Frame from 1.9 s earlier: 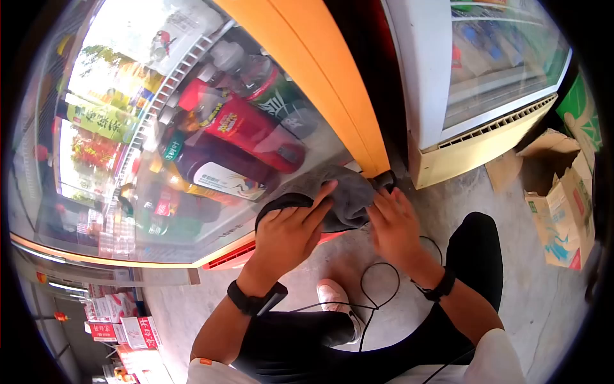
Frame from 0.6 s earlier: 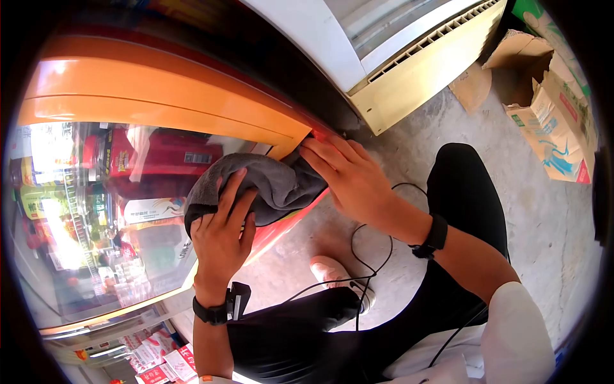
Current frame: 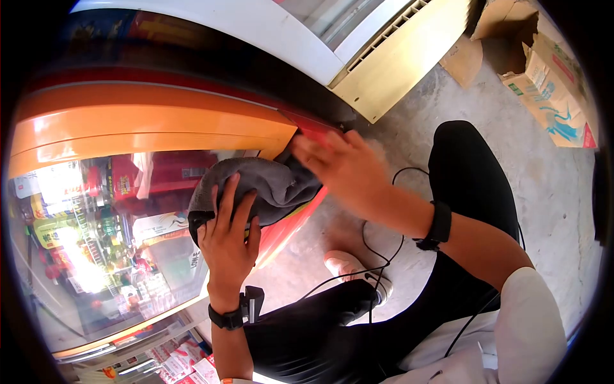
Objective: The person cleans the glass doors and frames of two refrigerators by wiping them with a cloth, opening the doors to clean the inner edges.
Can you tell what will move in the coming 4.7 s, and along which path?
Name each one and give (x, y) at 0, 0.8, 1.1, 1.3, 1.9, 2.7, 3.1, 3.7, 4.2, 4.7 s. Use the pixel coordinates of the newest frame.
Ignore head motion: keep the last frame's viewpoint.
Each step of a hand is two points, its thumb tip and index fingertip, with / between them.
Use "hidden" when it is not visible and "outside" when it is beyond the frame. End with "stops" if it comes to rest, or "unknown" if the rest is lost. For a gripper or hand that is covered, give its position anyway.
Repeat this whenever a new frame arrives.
grey and yellow cleaning cloth: (261, 187) (262, 182) (259, 192) (257, 193) (262, 192) (271, 193) (247, 189) (247, 190) (283, 191) (282, 188)
left hand: (251, 221)/(251, 199) (247, 216)/(248, 195) (248, 217)/(250, 198) (249, 217)/(250, 198) (246, 215)/(251, 196) (247, 215)/(252, 196) (217, 223)/(215, 204) (216, 220)/(217, 202) (255, 236)/(251, 212) (296, 238)/(284, 206)
right hand: (324, 168)/(298, 150) (323, 154)/(316, 122) (318, 184)/(312, 176) (322, 194)/(317, 186) (319, 182)/(322, 168) (359, 195)/(363, 188) (320, 178)/(317, 151) (323, 161)/(323, 145) (322, 146)/(327, 142) (293, 145)/(317, 131)

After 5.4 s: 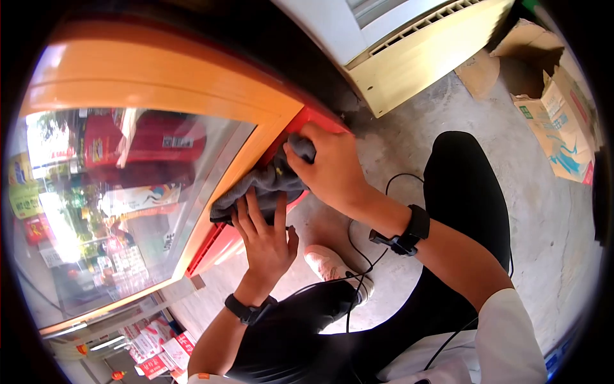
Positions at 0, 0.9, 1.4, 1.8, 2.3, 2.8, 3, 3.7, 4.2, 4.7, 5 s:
grey and yellow cleaning cloth: (269, 182) (273, 179) (265, 184) (275, 186) (177, 190) (128, 175) (106, 180) (27, 232) (40, 227) (47, 214) (52, 227)
left hand: (287, 229)/(283, 194) (280, 230)/(275, 206) (280, 233)/(268, 192) (250, 213)/(233, 184) (179, 231)/(136, 221) (139, 203)/(101, 178) (117, 201)/(83, 184) (48, 244)/(25, 237) (63, 245)/(34, 233) (56, 238)/(36, 213) (71, 237)/(45, 221)
right hand: (289, 146)/(301, 144) (301, 127)/(312, 126) (292, 143)/(302, 137) (316, 157)/(317, 134) (270, 108)/(254, 86) (198, 119)/(183, 73) (136, 167)/(117, 72) unknown

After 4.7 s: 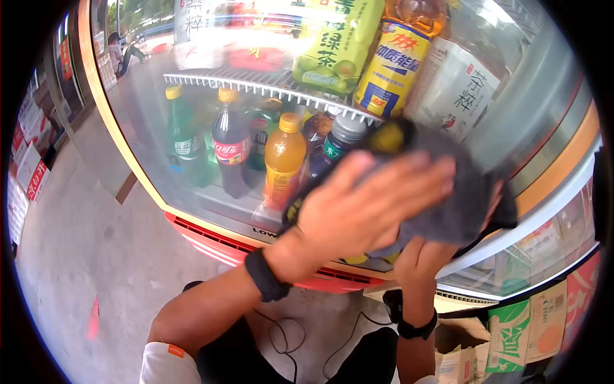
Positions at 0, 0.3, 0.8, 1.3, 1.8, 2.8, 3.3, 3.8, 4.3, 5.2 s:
grey and yellow cleaning cloth: (413, 187) (400, 188) (393, 220) (398, 231) (167, 142) (179, 176) (199, 206) (179, 180) (168, 199) (179, 199)
left hand: (408, 217)/(425, 174) (379, 206)/(403, 168) (383, 241)/(401, 213) (383, 243)/(408, 220) (188, 159)/(151, 124) (200, 191)/(170, 156) (226, 207)/(212, 205) (180, 186)/(174, 176) (173, 209)/(162, 185) (186, 209)/(162, 189)
right hand: (420, 218)/(469, 181) (403, 215)/(442, 170) (394, 244)/(429, 216) (399, 245)/(428, 212) (163, 151)/(158, 81) (167, 179)/(157, 123) (193, 219)/(164, 196) unknown

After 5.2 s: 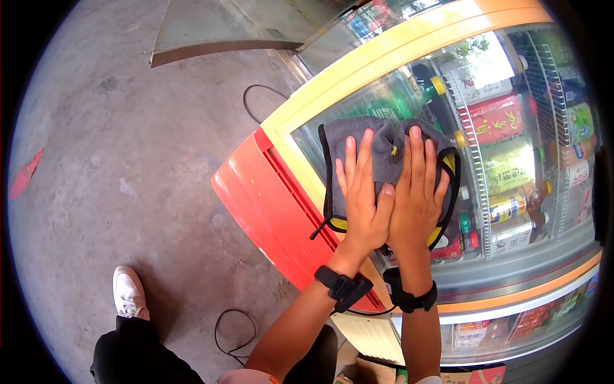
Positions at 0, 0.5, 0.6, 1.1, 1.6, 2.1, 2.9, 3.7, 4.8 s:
grey and yellow cleaning cloth: (389, 173) (416, 171) (402, 133) (415, 177) (376, 141) (377, 100) (391, 73) (376, 74) (386, 98)
left hand: (388, 187)/(370, 140) (425, 182)/(422, 137) (412, 133)/(401, 91) (422, 183)/(402, 144) (338, 128)/(327, 89) (350, 95)/(334, 58) (349, 35)/(351, 51) (329, 28)/(329, 49) (376, 115)/(338, 71)
right hand: (395, 180)/(411, 141) (429, 170)/(461, 132) (412, 121)/(446, 83) (431, 174)/(457, 131) (399, 133)/(427, 84) (405, 79)/(432, 24) (364, 15)/(399, 30) (347, 7)/(383, 21) (357, 75)/(367, 41)

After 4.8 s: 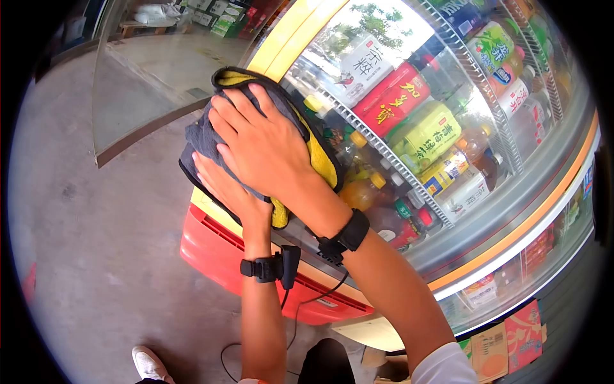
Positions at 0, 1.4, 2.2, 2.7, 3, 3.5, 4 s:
grey and yellow cleaning cloth: (257, 149) (427, 187) (399, 147) (444, 203) (388, 249) (386, 280) (401, 278)
left hand: (261, 163)/(213, 146) (396, 186)/(412, 156) (373, 144)/(382, 100) (421, 198)/(437, 168) (369, 255)/(389, 233) (371, 280)/(387, 268) (396, 275)/(412, 271)
right hand: (221, 146)/(218, 114) (435, 195)/(467, 161) (393, 158)/(435, 120) (446, 215)/(475, 196) (393, 262)/(406, 242) (386, 284)/(399, 276) (394, 282)/(405, 276)

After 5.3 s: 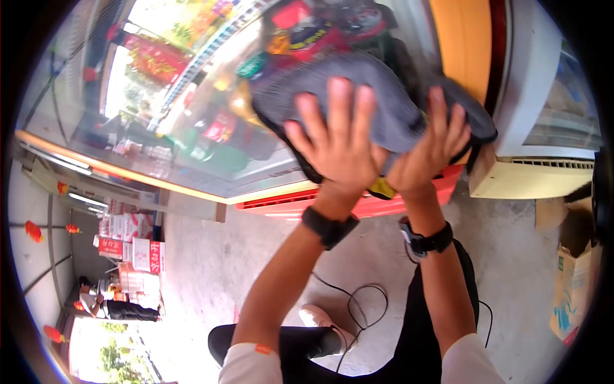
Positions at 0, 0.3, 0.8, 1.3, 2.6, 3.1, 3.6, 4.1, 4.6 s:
grey and yellow cleaning cloth: (372, 115) (354, 92) (375, 115) (373, 133) (249, 192) (160, 166) (129, 142) (120, 137) (148, 139)
left hand: (374, 130)/(359, 82) (339, 109)/(348, 54) (359, 140)/(357, 108) (361, 155)/(363, 127) (255, 203)/(245, 189) (166, 179)/(149, 160) (141, 154)/(118, 131) (136, 151)/(112, 123) (172, 161)/(145, 138)
right hand: (401, 140)/(423, 97) (389, 124)/(414, 70) (376, 131)/(409, 84) (381, 149)/(406, 103) (253, 197)/(240, 182) (170, 171)/(148, 143) (140, 163)/(124, 136) (133, 152)/(104, 121) (154, 150)/(117, 129)

